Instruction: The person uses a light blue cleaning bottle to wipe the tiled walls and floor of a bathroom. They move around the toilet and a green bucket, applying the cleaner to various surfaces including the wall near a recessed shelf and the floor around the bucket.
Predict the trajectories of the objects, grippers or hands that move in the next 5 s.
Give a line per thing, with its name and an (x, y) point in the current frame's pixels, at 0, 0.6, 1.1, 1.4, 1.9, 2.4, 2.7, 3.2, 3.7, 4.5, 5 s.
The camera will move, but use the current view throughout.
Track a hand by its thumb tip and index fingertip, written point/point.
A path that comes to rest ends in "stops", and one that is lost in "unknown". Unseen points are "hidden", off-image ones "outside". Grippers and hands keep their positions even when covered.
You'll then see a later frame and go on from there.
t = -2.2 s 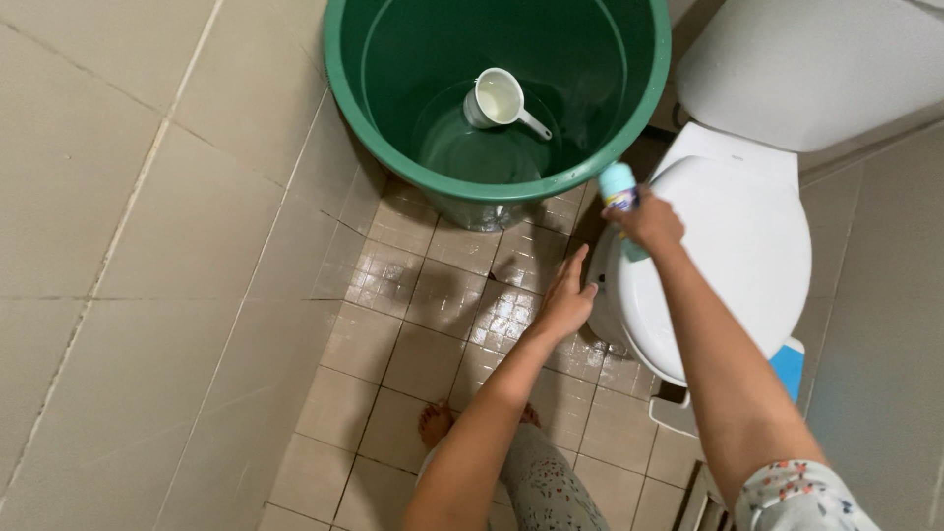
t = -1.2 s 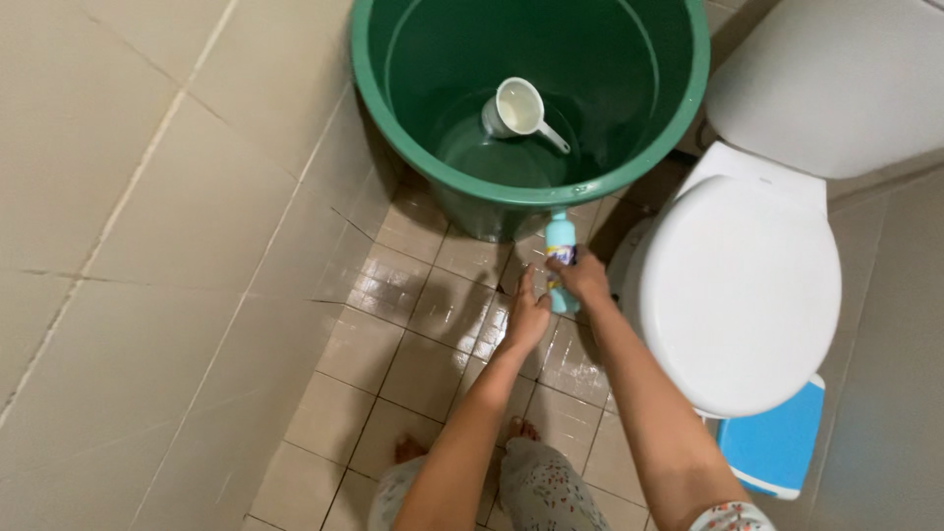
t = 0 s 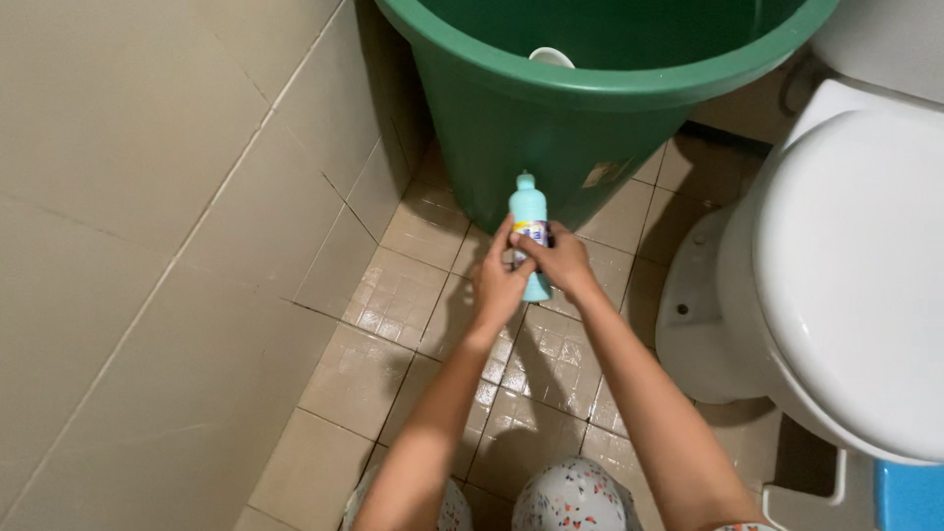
light blue cleaner bottle: (529, 239) (634, 252) (679, 222) (611, 262) (492, 281) (513, 285) (582, 281) (551, 295) (405, 240) (400, 222) (418, 252)
left hand: (535, 261)/(509, 214) (604, 293)/(591, 243) (578, 306)/(574, 258) (545, 315)/(540, 274) (480, 285)/(474, 275) (492, 303)/(491, 287) (515, 317)/(518, 298) (508, 312)/(500, 291) (369, 249)/(377, 236) (365, 258)/(365, 238) (400, 279)/(396, 267)
right hand: (514, 239)/(534, 234) (614, 255)/(649, 229) (653, 227)/(702, 200) (589, 264)/(625, 250) (477, 281)/(500, 269) (499, 287)/(519, 272) (564, 282)/(590, 270) (535, 294)/(566, 282) (386, 239)/(417, 228) (383, 211)/(401, 214) (400, 246)/(430, 244)

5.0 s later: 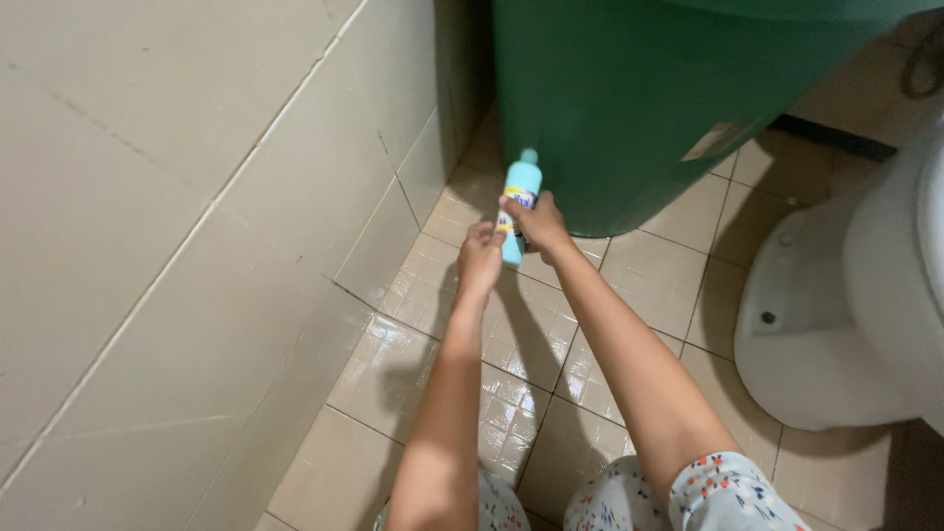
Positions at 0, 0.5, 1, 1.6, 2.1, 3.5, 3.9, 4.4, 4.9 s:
light blue cleaner bottle: (518, 208) (498, 166) (504, 149) (509, 135) (538, 160) (861, 212) (685, 207) (565, 190) (657, 256)
large green bucket: (661, 94) (661, 94) (661, 94) (708, 101) (703, 113) (750, 173) stops
left hand: (501, 235)/(491, 224) (514, 217)/(480, 178) (522, 199)/(485, 159) (523, 192)/(484, 154) (545, 210)/(510, 164) (632, 266)/(610, 233) (597, 249)/(584, 234) (538, 238)/(524, 212) (551, 255)/(544, 235)
right hand: (503, 199)/(528, 201) (490, 173)/(523, 145) (598, 39)/(581, 30) (703, 26)/(668, 25) outside/(932, 83) (814, 207)/(874, 193) (652, 205)/(696, 199) (537, 181)/(575, 182) (635, 248)/(665, 249)

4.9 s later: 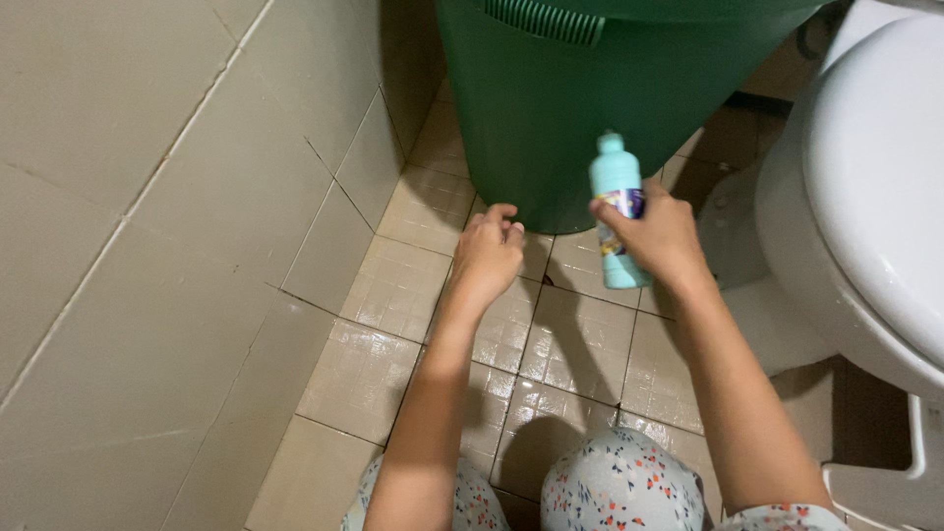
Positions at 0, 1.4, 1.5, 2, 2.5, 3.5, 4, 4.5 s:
light blue cleaner bottle: (619, 212) (580, 259) (596, 262) (598, 271) (554, 272) (539, 153) (536, 165) (494, 164)
large green bucket: (602, 91) (602, 91) (602, 91) (602, 91) (602, 91) (602, 91) (602, 91) (640, 85)
left hand: (516, 227)/(509, 210) (514, 265)/(510, 248) (516, 264)/(511, 247) (517, 271)/(509, 258) (513, 274)/(503, 260) (479, 174)/(488, 165) (549, 221)/(508, 170) (509, 215)/(468, 173)
right hand: (596, 208)/(628, 206) (562, 257)/(591, 244) (580, 260)/(607, 250) (583, 263)/(610, 262) (538, 261)/(564, 266) (528, 131)/(542, 134) (543, 135)/(560, 125) outside

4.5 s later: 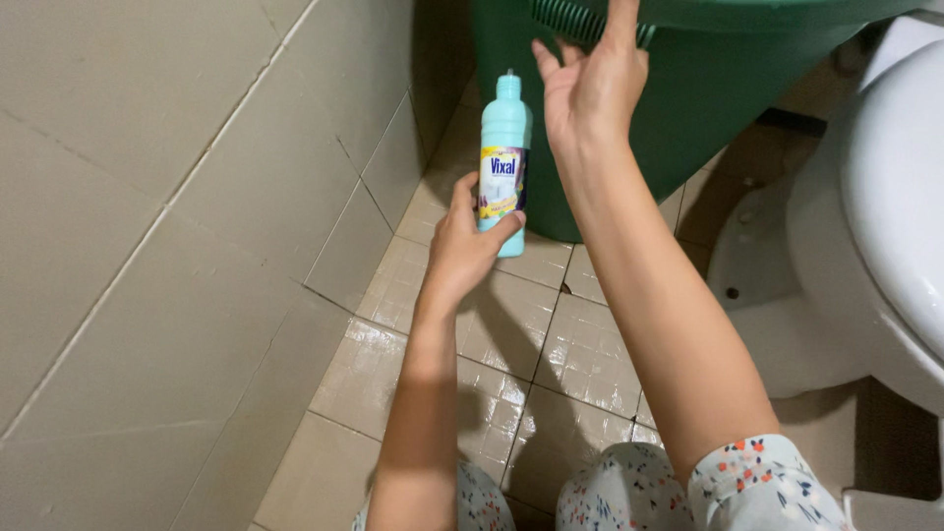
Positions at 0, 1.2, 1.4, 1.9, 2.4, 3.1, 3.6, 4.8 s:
light blue cleaner bottle: (504, 168) (565, 193) (593, 208) (617, 215) (534, 188) (600, 162) (759, 206) (644, 265)
large green bucket: (656, 94) (690, 115) (702, 120) (675, 115) (687, 128) stops
left hand: (518, 218)/(478, 176) (564, 260)/(530, 192) (596, 278)/(557, 208) (622, 286)/(578, 217) (565, 245)/(506, 199) (512, 176)/(483, 150) (529, 182)/(506, 162) (539, 225)/(518, 211)
right hand: outside outside/(932, 32) outside outside (547, 191)/(523, 191) (627, 149)/(601, 154) (790, 189)/(765, 188) (640, 269)/(651, 256)

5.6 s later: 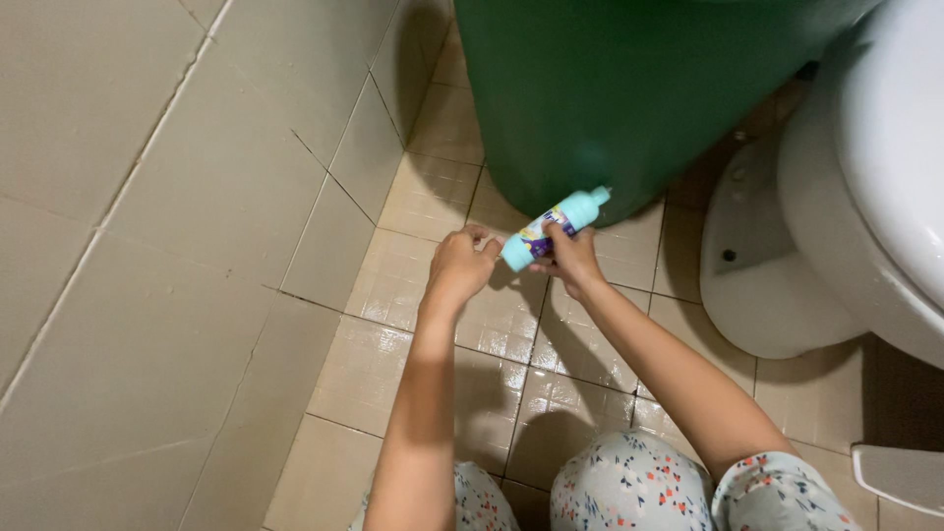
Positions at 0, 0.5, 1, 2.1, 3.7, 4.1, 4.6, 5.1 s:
light blue cleaner bottle: (553, 229) (506, 229) (572, 265) (576, 166) (463, 155) (471, 152) (487, 183) (511, 186)
large green bucket: (625, 89) (625, 89) (625, 89) (625, 89) (645, 66) (615, 69) (625, 92) (608, 103)
left hand: (495, 242)/(485, 233) (486, 251)/(475, 241) (498, 252)/(484, 241) (488, 207)/(484, 200) (471, 167)/(449, 149) (477, 164)/(456, 143) (500, 194)/(467, 171) (522, 199)/(483, 171)
right hand: (547, 225)/(563, 223) (497, 229)/(512, 223) (562, 268)/(579, 251) (579, 165)/(592, 153) outside outside/(628, 1) (806, 2)/(740, 5) outside

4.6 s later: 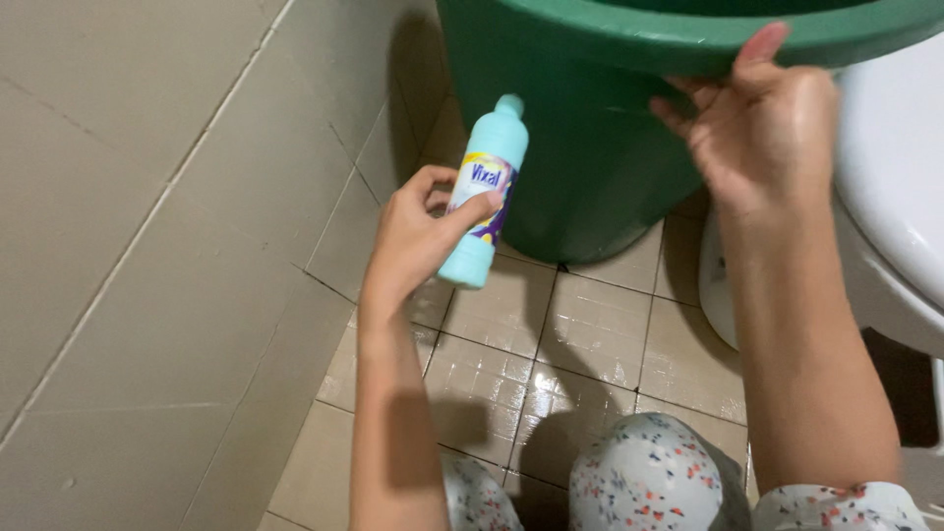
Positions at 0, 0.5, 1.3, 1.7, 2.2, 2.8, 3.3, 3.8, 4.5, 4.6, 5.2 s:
light blue cleaner bottle: (484, 192) (507, 194) (468, 178) (395, 93) (538, 167) (536, 202) (446, 177) (543, 241) (517, 253) (512, 251) (457, 236)
large green bucket: (619, 106) (596, 116) (592, 125) stops
left hand: (498, 201)/(464, 180) (519, 206)/(479, 180) (487, 199)/(438, 167) (327, 165)/(326, 142) (408, 182)/(402, 159) (455, 198)/(443, 173) (428, 212)/(414, 188) (479, 235)/(465, 217) (463, 247)/(451, 230) (463, 252)/(453, 233) (452, 261)/(441, 242)
right hand: (773, 29)/(716, 30) (861, 1)/(839, 25) (480, 163)/(463, 177) (406, 67)/(394, 93) (569, 137)/(531, 143) (557, 183)/(537, 191) (443, 166)/(442, 185) (546, 234)/(555, 232) (519, 246)/(521, 250) (512, 244)/(512, 250) (453, 233)/(450, 239)

